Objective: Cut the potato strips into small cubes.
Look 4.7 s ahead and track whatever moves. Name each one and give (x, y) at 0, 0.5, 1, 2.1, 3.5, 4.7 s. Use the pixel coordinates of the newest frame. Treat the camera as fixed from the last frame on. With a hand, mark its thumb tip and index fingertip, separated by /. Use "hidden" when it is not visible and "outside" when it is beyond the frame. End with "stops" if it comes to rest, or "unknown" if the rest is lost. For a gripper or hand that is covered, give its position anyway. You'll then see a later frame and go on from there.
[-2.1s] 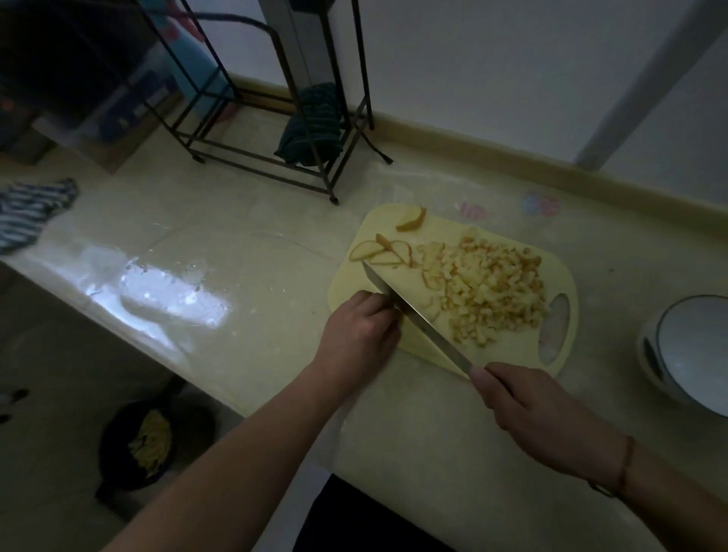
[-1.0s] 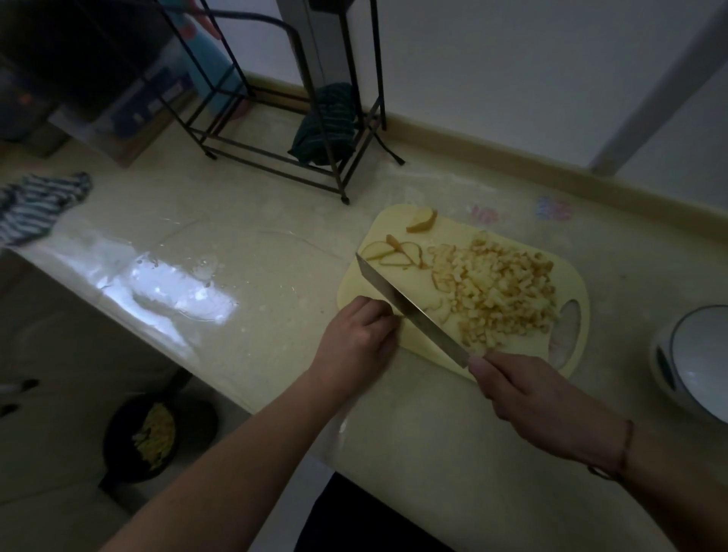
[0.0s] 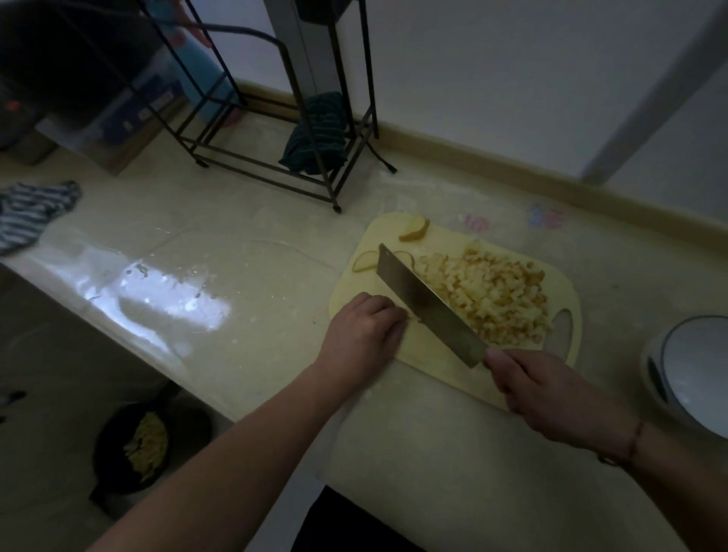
steel cleaver: (436, 313) (446, 318) (491, 301) (476, 288) (400, 338) (434, 304)
bunch of potato strips: (408, 318) (430, 317) hidden hidden hidden hidden
thin potato slice: (405, 258) (405, 258) (405, 258) hidden hidden (390, 328)
left hand: (403, 320)/(401, 315) (426, 317)/(420, 318) (423, 282)/(420, 277) (414, 251)/(420, 240) (382, 331)/(386, 324) (384, 322)/(396, 306)
right hand: (488, 348)/(502, 387) (499, 359)/(515, 396) (540, 352)/(545, 396) (516, 349)/(510, 395) (435, 388)/(453, 429) (476, 347)/(489, 392)

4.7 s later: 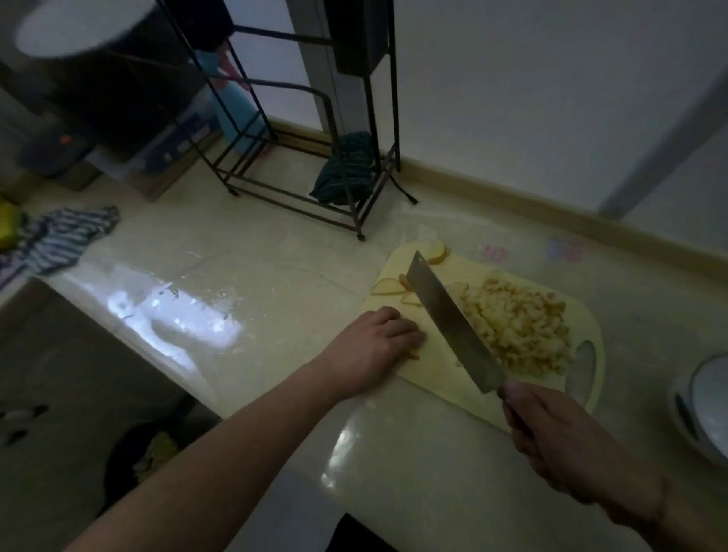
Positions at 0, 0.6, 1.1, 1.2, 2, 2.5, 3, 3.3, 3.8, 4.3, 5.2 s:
steel cleaver: (460, 332) (447, 346) (429, 347) (430, 345) (436, 349) (422, 334) (431, 355) (442, 366) (436, 339) (421, 359) (452, 343)
left hand: (407, 348)/(418, 332) (419, 352)/(410, 342) (409, 350)/(408, 340) (410, 351)/(411, 344) (411, 352)/(412, 346) (416, 354)/(415, 349) (410, 358)/(410, 353) (410, 358)/(411, 355) (412, 357)/(410, 355) (401, 362)/(401, 360) (404, 357)/(401, 353)
right hand: (502, 377)/(515, 423) (485, 385)/(506, 428) (472, 385)/(493, 423) (476, 385)/(496, 422) (493, 385)/(501, 418) (456, 364)/(483, 401) (487, 396)/(501, 429) (506, 416)/(517, 447) (477, 371)/(496, 408) (477, 404)/(497, 435) (503, 382)/(516, 419)

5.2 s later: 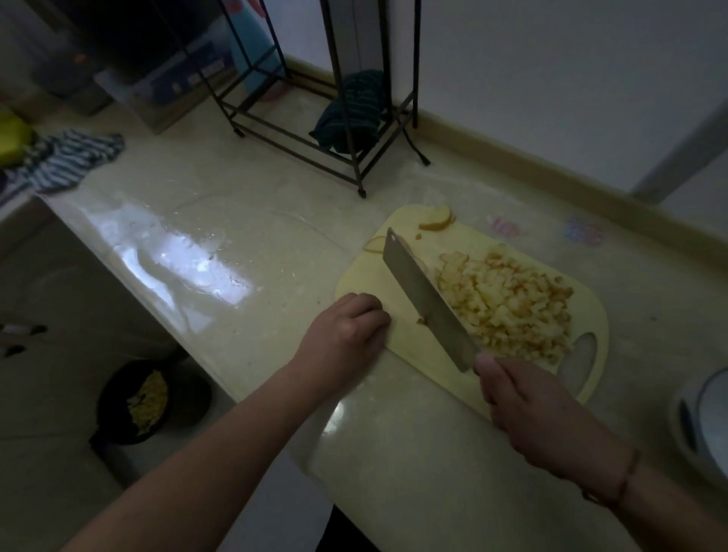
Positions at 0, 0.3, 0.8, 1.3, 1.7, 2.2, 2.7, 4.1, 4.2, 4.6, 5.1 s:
steel cleaver: (433, 308) (434, 310) (458, 311) (479, 341) (479, 351) (484, 314) (515, 251) (408, 319) (403, 313) (408, 310) (408, 325)
thick potato wedge: (436, 219) (436, 219) (436, 219) (436, 219) (436, 219) (436, 219) (444, 218) (397, 321) (394, 323) (395, 319) (398, 332)
left hand: (384, 321)/(383, 318) (424, 322)/(422, 319) (442, 327)/(443, 321) (437, 327)/(422, 316) (501, 358)/(480, 328) (415, 205)/(416, 201) (453, 227)/(447, 203) (408, 324)/(393, 313) (404, 338)/(391, 308) (409, 336)/(390, 301) (394, 326)/(395, 322)
right hand: (482, 356)/(491, 400) (478, 362)/(486, 402) (501, 370)/(507, 413) (530, 416)/(551, 417) (497, 415)/(532, 424) (533, 382)/(528, 393) (541, 293)/(526, 339) (441, 362)/(460, 408) (439, 357)/(460, 400) (443, 353)/(465, 396) (449, 370)/(472, 416)

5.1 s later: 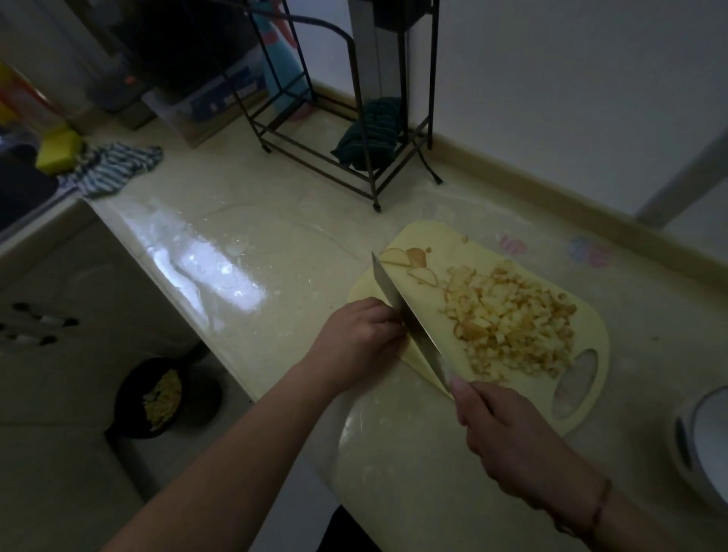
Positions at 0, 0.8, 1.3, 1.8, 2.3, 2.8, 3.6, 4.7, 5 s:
steel cleaver: (415, 330) (396, 308) (446, 305) (403, 338) (406, 342) (483, 327) (412, 319) (426, 326) (418, 330)
thick potato wedge: (406, 339) hidden hidden (410, 325) (410, 325) (410, 325) (404, 341) (410, 319) (409, 319)
left hand: (403, 332)/(403, 329) (402, 330)/(405, 329) (402, 333)/(402, 313) (402, 283)/(397, 281) (448, 316)/(396, 327) (395, 316)/(407, 288) (398, 330)/(397, 328) (404, 328)/(397, 318) (402, 329)/(405, 323)
right hand: (451, 373)/(472, 420) (424, 349)/(451, 392) (483, 352)/(493, 402) (424, 376)/(451, 404) (423, 371)/(445, 403) (524, 389)/(533, 446) (453, 354)/(464, 402) (458, 381)/(472, 423) (462, 391)/(472, 430)

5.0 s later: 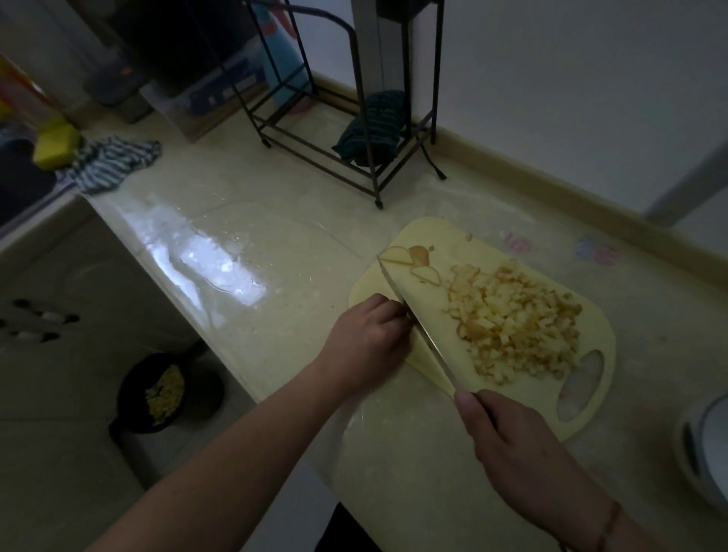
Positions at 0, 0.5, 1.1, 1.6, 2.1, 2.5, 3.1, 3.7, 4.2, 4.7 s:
steel cleaver: (421, 332) (411, 314) (414, 306) (407, 320) (402, 320) (415, 317) (416, 341) (414, 313) (405, 328) (390, 311)
left hand: (404, 329)/(408, 324) (404, 327)/(409, 321) (398, 317)/(397, 317) (389, 325)/(393, 320) (392, 326)/(394, 319) (392, 324)/(391, 321) (386, 330)/(387, 328) (388, 325)/(386, 324) stops
right hand: (466, 397)/(476, 434) (447, 358)/(467, 402) (446, 337)/(470, 382) (453, 368)/(475, 408) (437, 364)/(458, 405) (456, 356)/(474, 398) (473, 399)/(487, 432) (450, 349)/(472, 389) (452, 375)/(474, 413) (427, 346)/(449, 387)

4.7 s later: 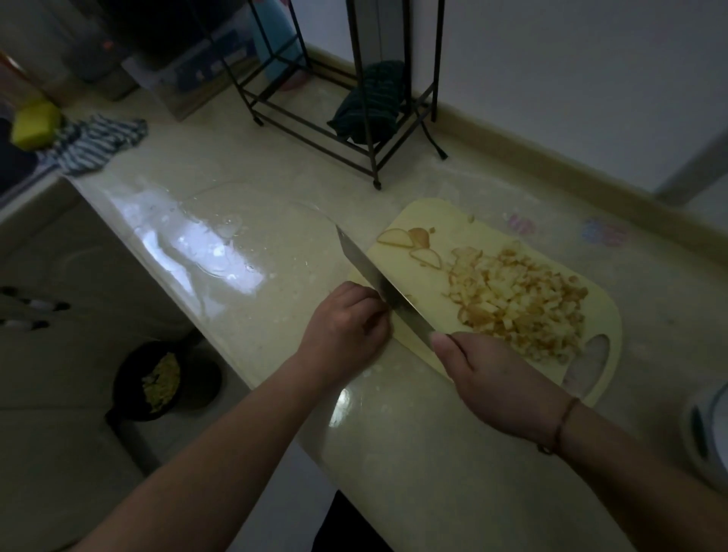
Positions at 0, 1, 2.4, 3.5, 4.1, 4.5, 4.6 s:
steel cleaver: (390, 295) (498, 303) (506, 336) (415, 306) (400, 313) (395, 303) (383, 285)
thick potato wedge: (421, 298) (450, 291) hidden hidden hidden hidden hidden
half-moon potato slice: (395, 238) (395, 238) (399, 237) (398, 309) (395, 317) (398, 314) (399, 313)
left hand: (383, 309)/(383, 308) (448, 294)/(445, 288) (390, 217)/(404, 202) (386, 302)/(385, 291) (389, 312)/(389, 313) (392, 314)/(395, 309) (391, 312)/(394, 310)
right hand: (429, 331)/(452, 373) (565, 376)/(560, 415) (607, 437)/(558, 346) (455, 356)/(473, 397) (447, 368)/(465, 407) (428, 345)/(447, 389) (416, 329)/(435, 369)

